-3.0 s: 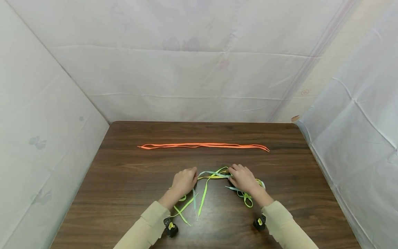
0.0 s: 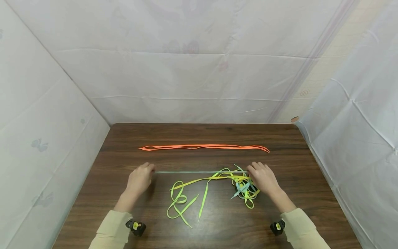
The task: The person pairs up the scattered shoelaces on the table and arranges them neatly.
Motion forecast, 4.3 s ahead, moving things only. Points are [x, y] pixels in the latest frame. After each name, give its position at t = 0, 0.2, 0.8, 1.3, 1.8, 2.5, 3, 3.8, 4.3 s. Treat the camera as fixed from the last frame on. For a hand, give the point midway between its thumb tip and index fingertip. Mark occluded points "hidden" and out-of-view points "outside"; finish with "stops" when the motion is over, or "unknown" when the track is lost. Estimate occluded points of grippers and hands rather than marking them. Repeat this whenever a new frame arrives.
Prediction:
light blue shoelace: [204, 172] [203, 172] [201, 171] [201, 171] [201, 170] [202, 168] [202, 165] [203, 157] [203, 154]
left hand: [147, 173] [144, 172] [136, 173] [131, 174] [125, 172] [122, 170] [123, 166] [129, 158] [130, 155]
right hand: [244, 173] [246, 173] [253, 171] [260, 170] [265, 170] [270, 169] [270, 165] [268, 155] [265, 153]

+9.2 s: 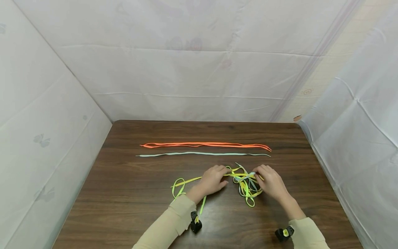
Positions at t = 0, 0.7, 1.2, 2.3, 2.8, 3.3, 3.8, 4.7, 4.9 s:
light blue shoelace: [249, 182] [247, 178] [245, 181] [234, 181] [225, 180] [220, 178] [214, 177] [206, 176] [205, 175]
left hand: [225, 177] [231, 184] [226, 189] [196, 189] [183, 185] [166, 181] [152, 179] [132, 176] [130, 175]
right hand: [249, 175] [251, 174] [252, 177] [258, 176] [263, 177] [265, 177] [267, 177] [271, 177] [271, 177]

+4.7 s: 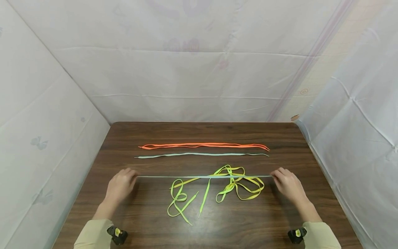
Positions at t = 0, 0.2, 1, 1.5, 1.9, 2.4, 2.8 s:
light blue shoelace: [205, 176] [204, 176] [203, 171] [203, 165] [203, 160] [203, 156] [203, 156]
left hand: [131, 178] [128, 177] [124, 172] [125, 164] [127, 160] [128, 157] [130, 157]
right hand: [269, 177] [270, 177] [271, 171] [272, 165] [270, 161] [267, 156] [267, 155]

